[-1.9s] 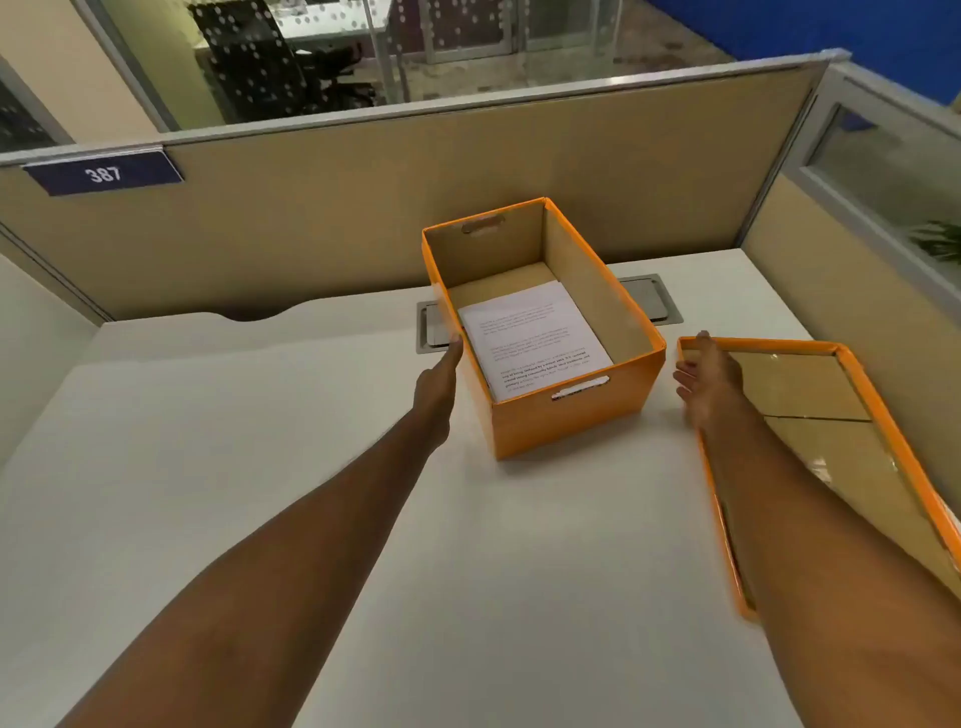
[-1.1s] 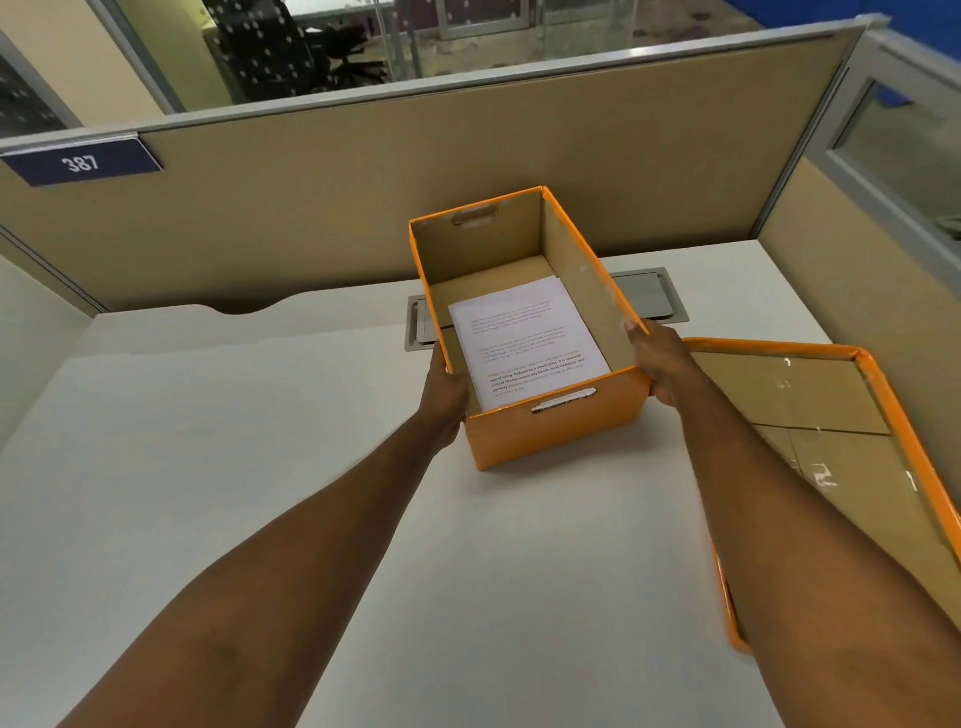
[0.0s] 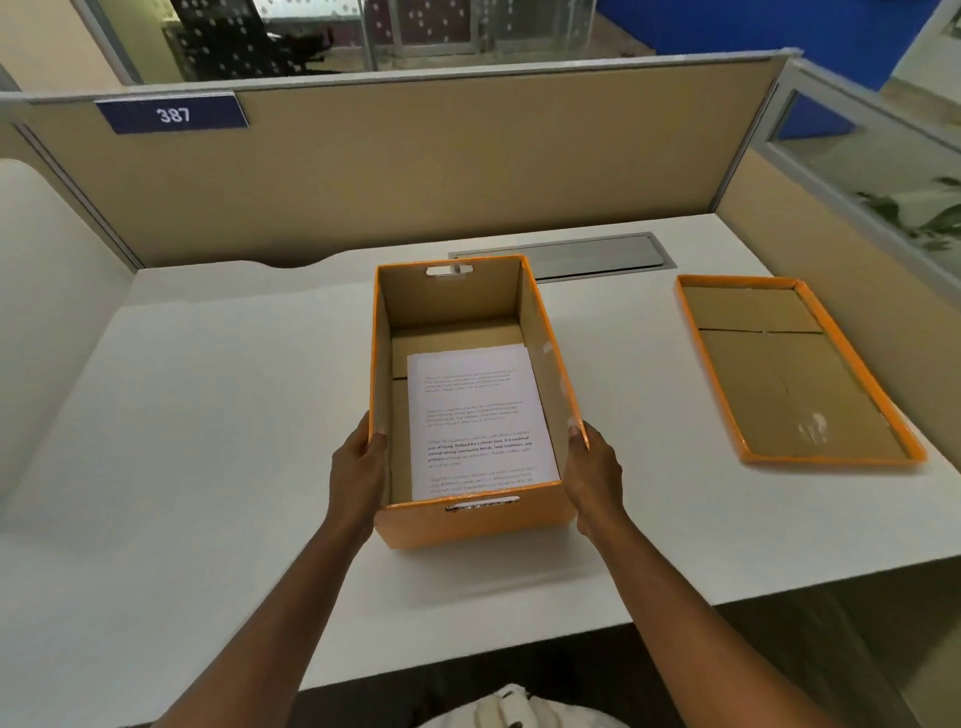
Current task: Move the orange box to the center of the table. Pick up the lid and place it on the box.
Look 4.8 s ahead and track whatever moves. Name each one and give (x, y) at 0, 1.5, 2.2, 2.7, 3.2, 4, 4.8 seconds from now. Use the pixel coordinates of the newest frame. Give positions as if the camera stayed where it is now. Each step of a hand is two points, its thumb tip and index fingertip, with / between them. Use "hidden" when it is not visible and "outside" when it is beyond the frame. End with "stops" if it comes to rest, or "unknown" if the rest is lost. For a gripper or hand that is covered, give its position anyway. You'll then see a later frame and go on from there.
orange cardboard box: (471, 402) (472, 528) stops
orange box lid: (784, 368) (784, 368) (771, 375) (746, 354) (737, 292) (559, 262) (480, 348)
left hand: (383, 421)/(388, 402) (748, 408)/(713, 421) (738, 442)/(720, 419) (696, 431)/(685, 413) (813, 276)/(756, 300) (522, 251)/(509, 233) (388, 342)/(370, 340)
right hand: (576, 428)/(570, 423) (828, 409)/(848, 410) (892, 419)/(901, 431) (876, 371)/(861, 380) (844, 326)/(861, 297) (680, 255)/(721, 241) (545, 345)/(577, 354)

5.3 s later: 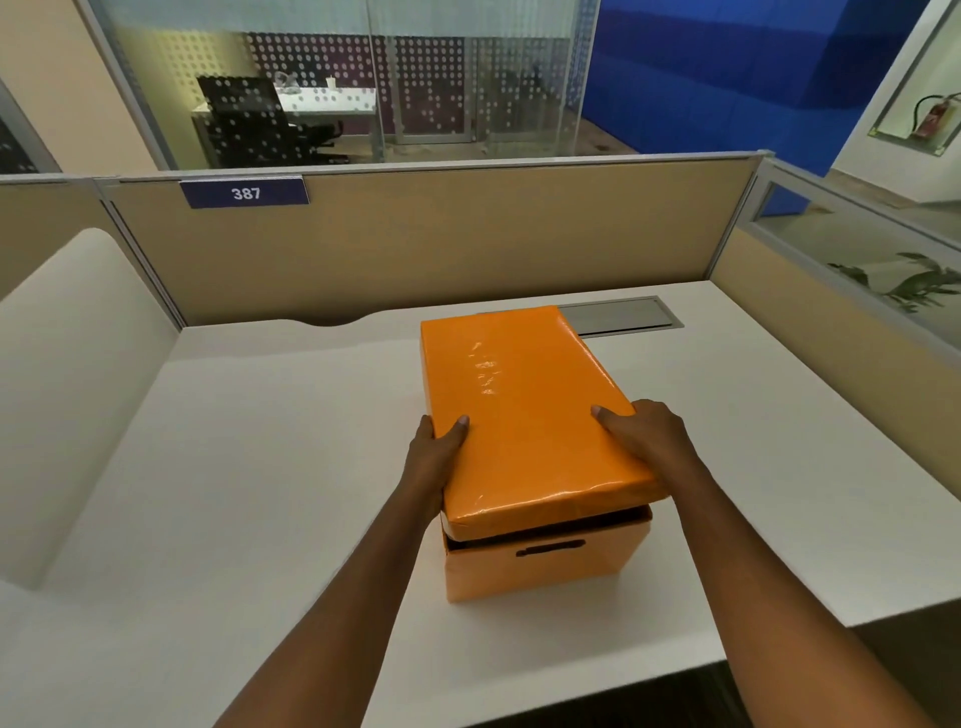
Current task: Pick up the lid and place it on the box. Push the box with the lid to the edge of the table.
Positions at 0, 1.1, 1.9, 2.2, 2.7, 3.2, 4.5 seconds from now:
orange box lid: (526, 413) (522, 420) (527, 429) (530, 426) (532, 431) (525, 435) (533, 427)
left hand: (468, 412)/(442, 415) (474, 471)/(438, 474) (466, 485)/(448, 493) (454, 483)/(445, 499) (463, 475)/(415, 476) (455, 386)/(435, 374) (427, 461)/(427, 458)
right hand: (594, 405)/(624, 410) (590, 425)/(623, 432) (596, 449)/(625, 453) (604, 452)/(641, 443) (602, 449)/(635, 438) (570, 383)/(586, 361) (644, 447)/(627, 436)

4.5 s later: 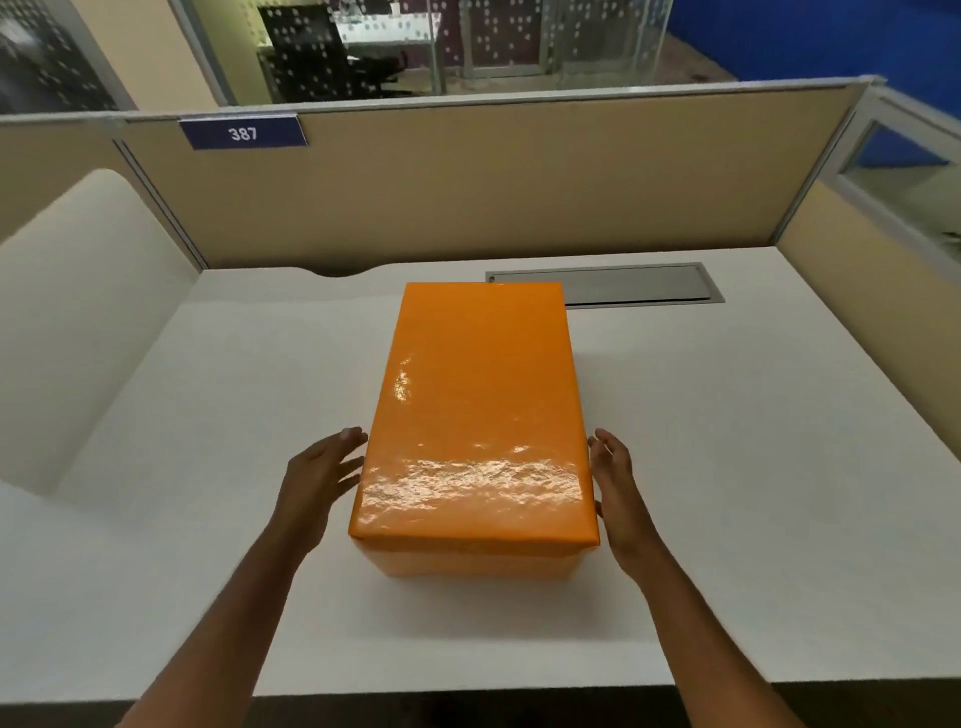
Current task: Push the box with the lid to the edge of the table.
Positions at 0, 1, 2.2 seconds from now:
orange cardboard box: (475, 561) (316, 440) (163, 366)
orange box lid: (479, 408) (312, 313) (154, 262)
left hand: (353, 433)/(365, 428) (189, 368)/(202, 355) (42, 305)/(71, 321)
right hand: (596, 446)/(587, 429) (406, 352)/(400, 339) (222, 298)/(241, 291)

